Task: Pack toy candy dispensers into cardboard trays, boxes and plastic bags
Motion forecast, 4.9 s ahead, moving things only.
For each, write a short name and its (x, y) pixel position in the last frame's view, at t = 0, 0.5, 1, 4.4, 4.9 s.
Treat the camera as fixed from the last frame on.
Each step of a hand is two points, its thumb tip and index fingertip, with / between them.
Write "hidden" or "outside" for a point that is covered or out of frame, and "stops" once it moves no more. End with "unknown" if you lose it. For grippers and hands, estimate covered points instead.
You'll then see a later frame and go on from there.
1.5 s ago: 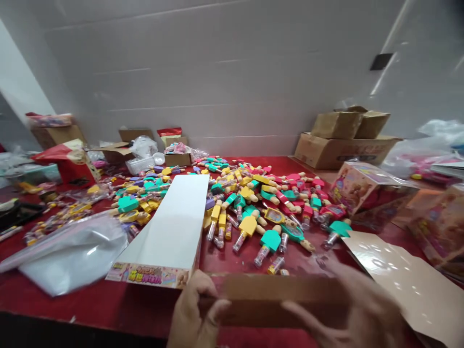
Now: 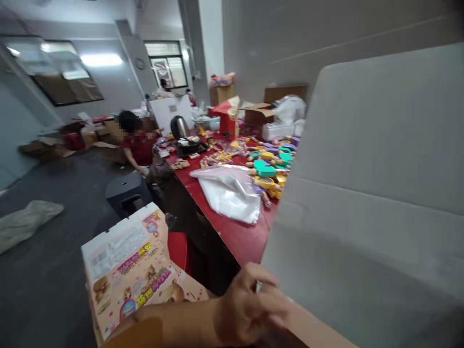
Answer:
cardboard display box with white lid: (373, 222) (373, 222) (414, 241) (356, 239) (369, 207)
brown cardboard insert tray: (312, 329) (303, 320) outside hidden (339, 304)
left hand: (278, 325)/(287, 302) (294, 286)/(281, 285) (286, 318)/(289, 316) outside outside/(366, 342)

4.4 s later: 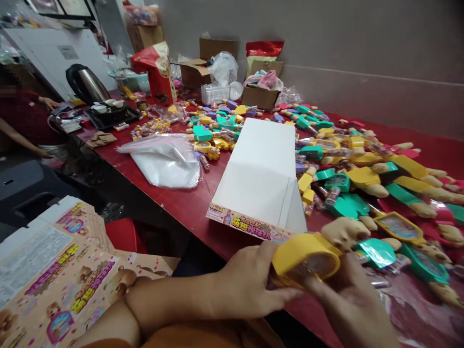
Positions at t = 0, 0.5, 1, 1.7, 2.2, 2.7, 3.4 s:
cardboard display box with white lid: (259, 179) (269, 153) (287, 149) (240, 133) (252, 130) (281, 139) (271, 137)
brown cardboard insert tray: hidden (252, 229) (234, 234) (218, 225) (253, 224) (244, 227) (259, 224)
yellow toy candy dispenser: (308, 259) (328, 237) (236, 205) (221, 195) stops
yellow toy candy dispenser: hidden hidden hidden hidden (315, 194) (319, 224) (221, 210)
left hand: (303, 301)/(289, 262) (260, 255)/(266, 244) (252, 257)/(258, 250) (227, 242)/(244, 239) (238, 242)/(257, 236) (256, 260)/(264, 246) (250, 257)/(261, 249)
right hand: (305, 262)/(305, 239) (314, 240)/(328, 227) (231, 213)/(230, 208) (263, 211)/(250, 197) (310, 184)/(313, 192) (292, 227)/(291, 229) (218, 221)/(223, 210)

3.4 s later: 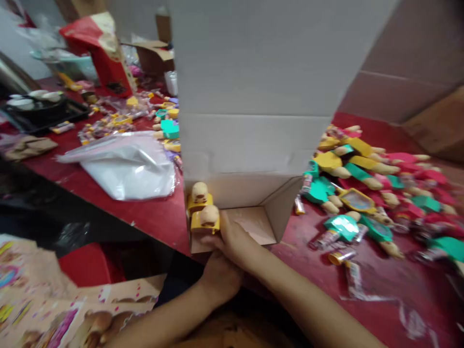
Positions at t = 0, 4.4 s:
cardboard display box with white lid: (250, 130) (238, 129)
brown cardboard insert tray: (248, 224) (227, 227)
yellow toy candy dispenser: (206, 221) (188, 208)
left hand: (242, 262)/(252, 251) (259, 262)/(254, 240)

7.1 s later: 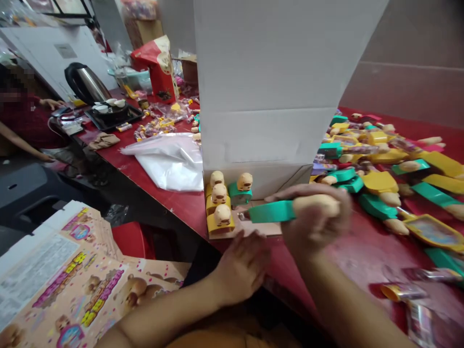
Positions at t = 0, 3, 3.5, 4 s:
cardboard display box with white lid: (265, 121) (252, 123) (277, 136) (273, 134)
brown cardboard insert tray: (254, 224) (264, 219) (262, 237) (264, 229)
green toy candy dispenser: (274, 211) (252, 212) stops
yellow toy candy dispenser: (434, 232) hidden hidden (333, 217)
left hand: (263, 269)/(267, 252) (256, 259)/(268, 247) (276, 273)/(283, 262) (288, 259)/(291, 247)

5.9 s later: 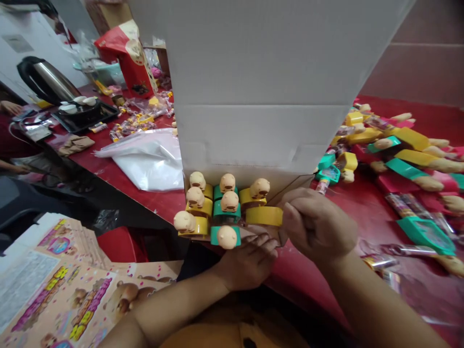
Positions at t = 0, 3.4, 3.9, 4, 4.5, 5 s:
cardboard display box with white lid: (257, 121) (196, 111) (235, 124) (236, 119) (256, 122) (238, 122)
brown cardboard insert tray: (250, 232) (239, 228) (230, 235) (231, 234) (235, 235) (230, 235)
yellow toy candy dispenser: (265, 216) (244, 209) stops
red toy candy dispenser: hidden (463, 174) (396, 186) (380, 189) (272, 209) (269, 205)
left hand: (272, 262)/(277, 254) (257, 259)/(271, 257) (272, 254)/(274, 246) (270, 253)/(272, 247) (271, 250)/(272, 244) (268, 248)/(272, 242)
right hand: (285, 205)/(286, 219) (456, 177)/outside unknown

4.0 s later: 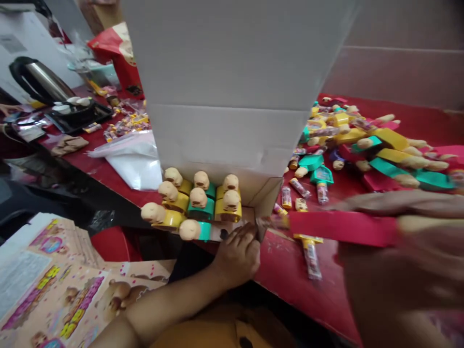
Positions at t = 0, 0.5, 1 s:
cardboard display box with white lid: (225, 121) (243, 123) (226, 123)
red toy candy dispenser: (356, 187) (251, 206) (249, 202)

